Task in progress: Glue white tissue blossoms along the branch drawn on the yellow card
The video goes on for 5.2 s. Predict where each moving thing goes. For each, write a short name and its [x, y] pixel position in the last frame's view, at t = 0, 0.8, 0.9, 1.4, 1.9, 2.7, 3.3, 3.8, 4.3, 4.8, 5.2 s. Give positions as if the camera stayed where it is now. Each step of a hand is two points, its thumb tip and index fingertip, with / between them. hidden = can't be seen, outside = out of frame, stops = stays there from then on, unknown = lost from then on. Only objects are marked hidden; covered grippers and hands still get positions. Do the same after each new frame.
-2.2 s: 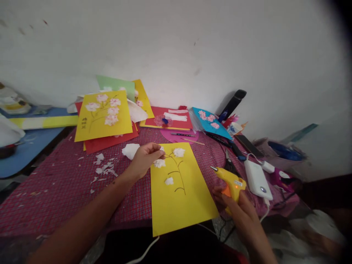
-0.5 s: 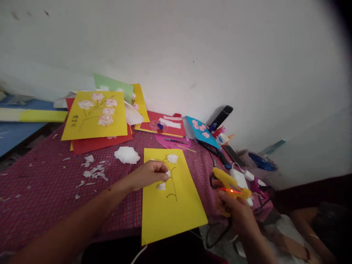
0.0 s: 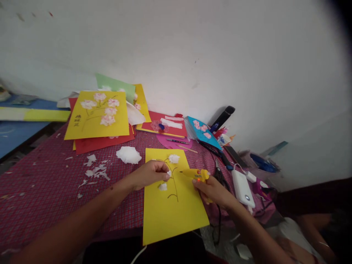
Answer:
yellow hot glue gun: [198, 176] [196, 176] [196, 175] [196, 175] [196, 174] [191, 167] [194, 165] [194, 174] [206, 167] [201, 168] [202, 167]
right hand: [193, 180]/[198, 190] [192, 180]/[197, 191] [192, 180]/[197, 191] [191, 180]/[197, 190] [191, 180]/[197, 189] [191, 175]/[199, 183] [191, 172]/[198, 182] [192, 182]/[196, 185] [205, 167]/[204, 177] [204, 171]/[205, 174] [171, 183]/[173, 182]

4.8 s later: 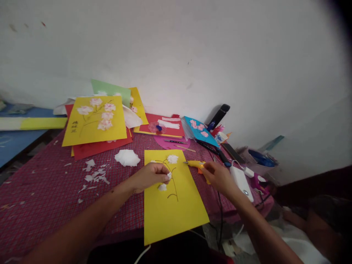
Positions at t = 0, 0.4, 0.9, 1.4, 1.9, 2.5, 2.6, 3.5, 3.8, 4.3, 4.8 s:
small white tissue blossom: [169, 175] [171, 179] [172, 178] [172, 179] [172, 179] [180, 173] [184, 170] [178, 170] stops
right hand: [202, 170]/[203, 172] [170, 183]/[172, 181] [173, 178]/[175, 180] [170, 180]/[172, 179] [171, 183]/[172, 180] [180, 172]/[181, 174] [183, 171]/[183, 172] [181, 170]/[179, 172] [181, 170]/[180, 172] [181, 171]/[179, 173] [184, 173]/[179, 167]

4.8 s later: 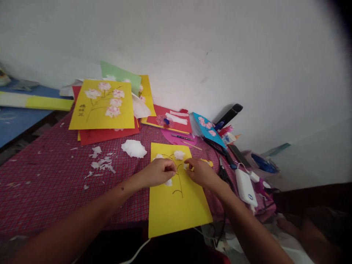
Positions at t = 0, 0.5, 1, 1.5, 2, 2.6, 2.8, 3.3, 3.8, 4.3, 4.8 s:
small white tissue blossom: [169, 183] [169, 183] [169, 183] [169, 183] [169, 183] [169, 183] [174, 178] [179, 175] stops
left hand: [173, 173]/[175, 175] [173, 173]/[175, 175] [172, 173]/[175, 175] [173, 173]/[175, 174] [164, 157]/[168, 157] [172, 166]/[173, 166] [171, 168]/[174, 169] [178, 177]/[178, 173] [178, 173]/[178, 172] [175, 172]/[178, 173] [174, 172]/[178, 173]
right hand: [191, 170]/[185, 164] [190, 171]/[183, 164] [188, 168]/[186, 170] [188, 168]/[185, 167] [189, 185]/[185, 183] [172, 183]/[168, 183] [176, 176]/[174, 181] [179, 173]/[181, 180] [178, 174]/[179, 176] stops

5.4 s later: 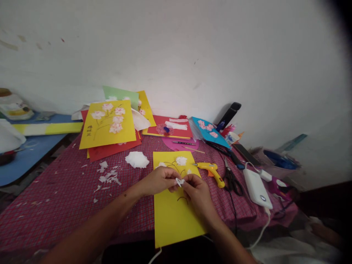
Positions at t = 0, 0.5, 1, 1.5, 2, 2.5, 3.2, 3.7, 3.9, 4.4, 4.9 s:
small white tissue blossom: [180, 182] [180, 182] [181, 183] [180, 182] [181, 185] [182, 192] [182, 188] [181, 189] [182, 190] [181, 189] [176, 186]
left hand: [179, 183]/[182, 183] [179, 181]/[181, 183] [178, 180]/[179, 186] [177, 182]/[176, 189] [178, 185]/[175, 192] [177, 193]/[179, 195] [176, 190]/[179, 191] [178, 192]/[179, 194] [178, 192]/[179, 195] [177, 190]/[178, 192] [173, 186]/[172, 188]
right hand: [181, 181]/[184, 184] [182, 181]/[182, 184] [180, 187]/[180, 182] [181, 182]/[181, 183] [181, 187]/[177, 182] [181, 193]/[179, 194] [180, 190]/[179, 187] [181, 189]/[182, 192] [182, 190]/[182, 191] [192, 176]/[190, 176] [196, 151]/[196, 153]

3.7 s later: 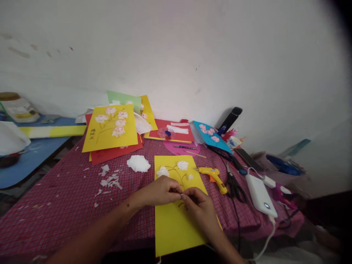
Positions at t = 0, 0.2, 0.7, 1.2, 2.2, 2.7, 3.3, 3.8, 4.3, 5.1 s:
small white tissue blossom: [183, 195] [183, 196] [183, 194] [177, 192] [174, 190] stops
white tissue piece: hidden hidden hidden hidden hidden hidden hidden hidden [150, 164] [163, 162]
left hand: [179, 197]/[181, 200] [179, 197]/[180, 201] [179, 195]/[180, 198] [174, 191]/[174, 194] unknown
right hand: [183, 195]/[183, 198] [183, 196]/[183, 197] [194, 181]/[192, 181] [198, 155]/[198, 158] [208, 191]/[206, 189] [208, 191]/[205, 190] [207, 190]/[204, 189] [207, 191]/[204, 189] [208, 190]/[204, 190] [198, 154]/[198, 157]

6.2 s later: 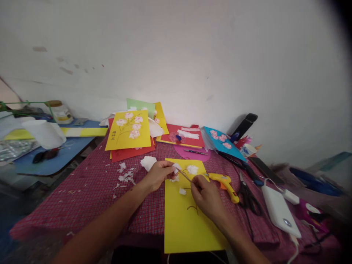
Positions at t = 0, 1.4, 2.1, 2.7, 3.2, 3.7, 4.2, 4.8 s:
white tissue piece: [177, 169] [183, 185] [183, 187] [182, 184] [183, 186] [184, 186] [185, 188] [182, 182]
thin wooden stick: [186, 176] [194, 192] [195, 194] [196, 192] [198, 196] [196, 192] [199, 194] [213, 189]
left hand: [178, 169]/[177, 169] [182, 183]/[185, 184] [184, 188]/[182, 186] [184, 186]/[182, 184] [184, 187]/[182, 185] [185, 187]/[182, 186] [186, 188]/[183, 186] [184, 183]/[181, 182]
right hand: [195, 185]/[194, 188] [201, 199]/[202, 200] [204, 200]/[199, 203] [205, 196]/[205, 201] [205, 205]/[204, 200] [209, 196]/[206, 195] [209, 200]/[206, 195] [227, 196]/[225, 193]

